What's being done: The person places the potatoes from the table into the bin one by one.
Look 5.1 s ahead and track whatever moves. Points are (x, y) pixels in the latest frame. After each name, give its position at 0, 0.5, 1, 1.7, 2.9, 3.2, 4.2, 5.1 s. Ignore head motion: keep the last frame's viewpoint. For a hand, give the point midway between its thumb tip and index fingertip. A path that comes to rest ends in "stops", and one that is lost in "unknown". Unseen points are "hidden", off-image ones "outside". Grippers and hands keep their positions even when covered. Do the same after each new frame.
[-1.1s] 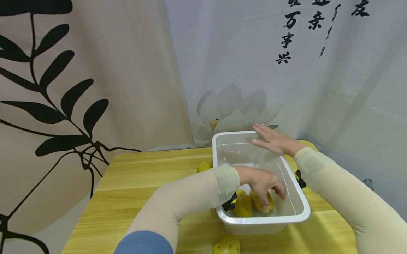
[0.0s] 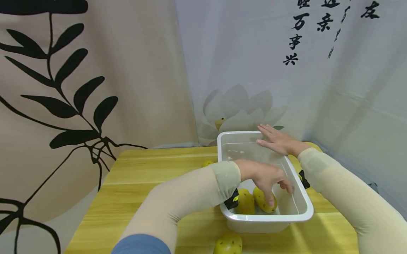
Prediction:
left hand: (278, 200) (273, 196) (268, 190) (250, 173) (213, 154) (207, 158) (205, 177) (211, 190)

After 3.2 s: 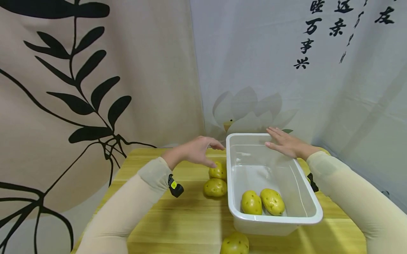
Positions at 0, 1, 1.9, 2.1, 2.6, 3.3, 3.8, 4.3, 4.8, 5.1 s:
left hand: (216, 158) (214, 176) (219, 190) (220, 191) (221, 196) (222, 194) (221, 193) (218, 193) (215, 190) (215, 187)

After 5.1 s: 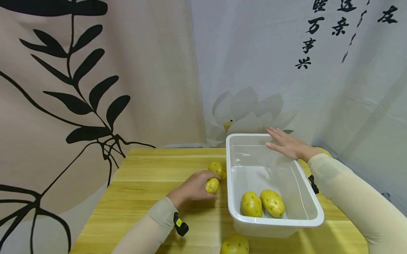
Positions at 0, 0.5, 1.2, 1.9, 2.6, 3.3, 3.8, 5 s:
yellow potato: (212, 186) (211, 184) (211, 175) (226, 166) (253, 161) (280, 166) (289, 177) (278, 186)
left hand: (215, 188) (215, 187) (216, 179) (231, 170) (256, 166) (280, 172) (287, 185) (274, 193)

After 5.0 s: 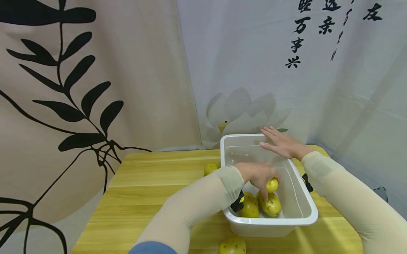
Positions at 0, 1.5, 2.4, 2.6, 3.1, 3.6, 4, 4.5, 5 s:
yellow potato: (271, 185) (247, 188) stops
left hand: (268, 193) (278, 193) (276, 192) (276, 191) (276, 185) (263, 170) (242, 162) (220, 154) (208, 160)

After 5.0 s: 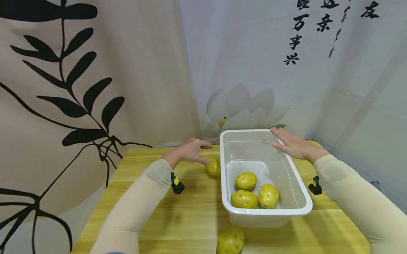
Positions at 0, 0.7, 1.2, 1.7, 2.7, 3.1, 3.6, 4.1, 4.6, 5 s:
yellow potato: (213, 168) (214, 167) (216, 168) (216, 172) (206, 173) (205, 172) (203, 171) (203, 164) (204, 160) (209, 156)
left hand: (208, 155) (212, 166) (216, 172) (215, 175) (206, 176) (206, 176) (204, 174) (205, 168) (206, 164) (212, 159)

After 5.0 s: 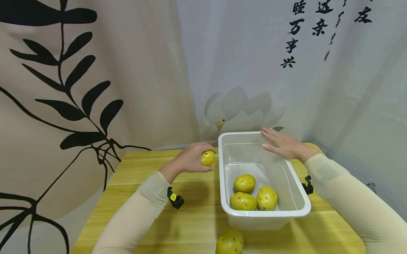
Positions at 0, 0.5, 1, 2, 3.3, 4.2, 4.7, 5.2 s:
yellow potato: (207, 158) (232, 159) (252, 166) (258, 182) (254, 189) stops
left hand: (211, 162) (235, 165) (253, 171) (257, 189) (254, 195) (259, 189) (258, 183) (250, 179)

